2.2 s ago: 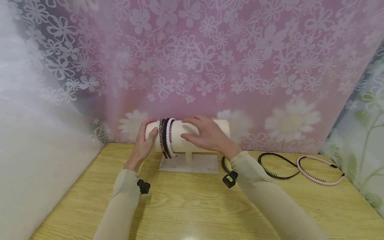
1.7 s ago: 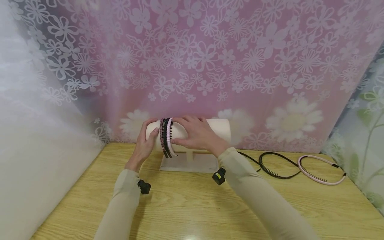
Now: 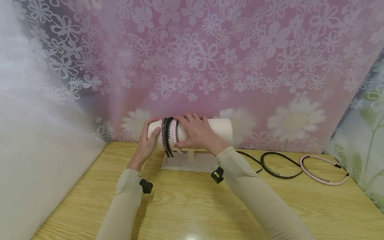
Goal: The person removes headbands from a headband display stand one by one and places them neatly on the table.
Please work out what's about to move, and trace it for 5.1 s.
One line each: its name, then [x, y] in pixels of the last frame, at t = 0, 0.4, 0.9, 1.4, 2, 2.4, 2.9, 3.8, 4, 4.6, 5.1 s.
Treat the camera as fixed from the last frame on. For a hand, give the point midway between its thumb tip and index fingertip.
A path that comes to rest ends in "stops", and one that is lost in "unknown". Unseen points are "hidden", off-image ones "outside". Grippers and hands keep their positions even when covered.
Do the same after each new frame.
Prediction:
pink toothed headband: [175, 134] [178, 134] [183, 134] [188, 134] [191, 134] [195, 133] [199, 134] [208, 134] [209, 133] [213, 134] [215, 134]
right hand: [178, 131] [181, 132] [186, 132] [190, 132] [194, 133] [198, 133] [202, 133] [210, 134] [212, 134] [216, 134] [218, 134]

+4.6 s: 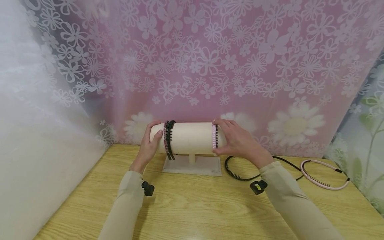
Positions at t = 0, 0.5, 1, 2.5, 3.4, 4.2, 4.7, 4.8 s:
pink toothed headband: [214, 137] [216, 137] [219, 137] [225, 135] [227, 135] [229, 135] [234, 135] [235, 135]
right hand: [217, 137] [219, 137] [221, 137] [229, 138] [233, 142] [234, 141] [239, 142] [241, 143]

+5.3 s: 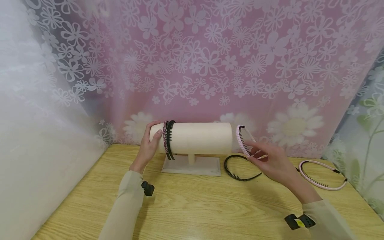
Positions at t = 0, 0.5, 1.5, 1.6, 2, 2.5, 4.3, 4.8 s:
pink toothed headband: [246, 142] [258, 153] [282, 170] [284, 171] [295, 178] [307, 188] hidden hidden
right hand: [249, 151] [262, 164] [288, 184] [290, 185] [300, 192] [312, 200] unknown

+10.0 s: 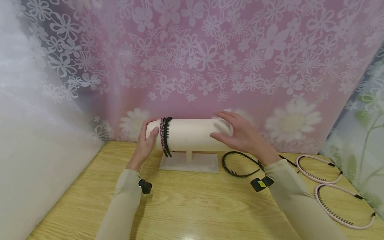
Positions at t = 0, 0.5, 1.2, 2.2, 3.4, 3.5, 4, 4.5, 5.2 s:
black toothed headband: [166, 135] [166, 135] [166, 135] [166, 135] [168, 134] [168, 134] [171, 135] [171, 134] [177, 135]
right hand: [217, 125] [206, 122] [194, 122] [176, 122] [172, 126] [173, 126] [175, 127] [175, 129] [180, 128]

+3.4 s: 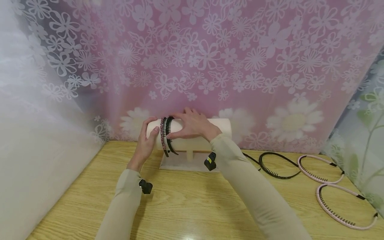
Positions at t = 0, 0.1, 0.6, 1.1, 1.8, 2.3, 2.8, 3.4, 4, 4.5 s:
black toothed headband: [169, 134] [169, 134] [172, 134] [171, 134] [177, 134] [183, 134] [187, 134] [193, 134] [198, 134] [200, 134]
right hand: [173, 125] [173, 126] [176, 127] [175, 128] [181, 128] [186, 127] [190, 128] [196, 128] [201, 128] [203, 128]

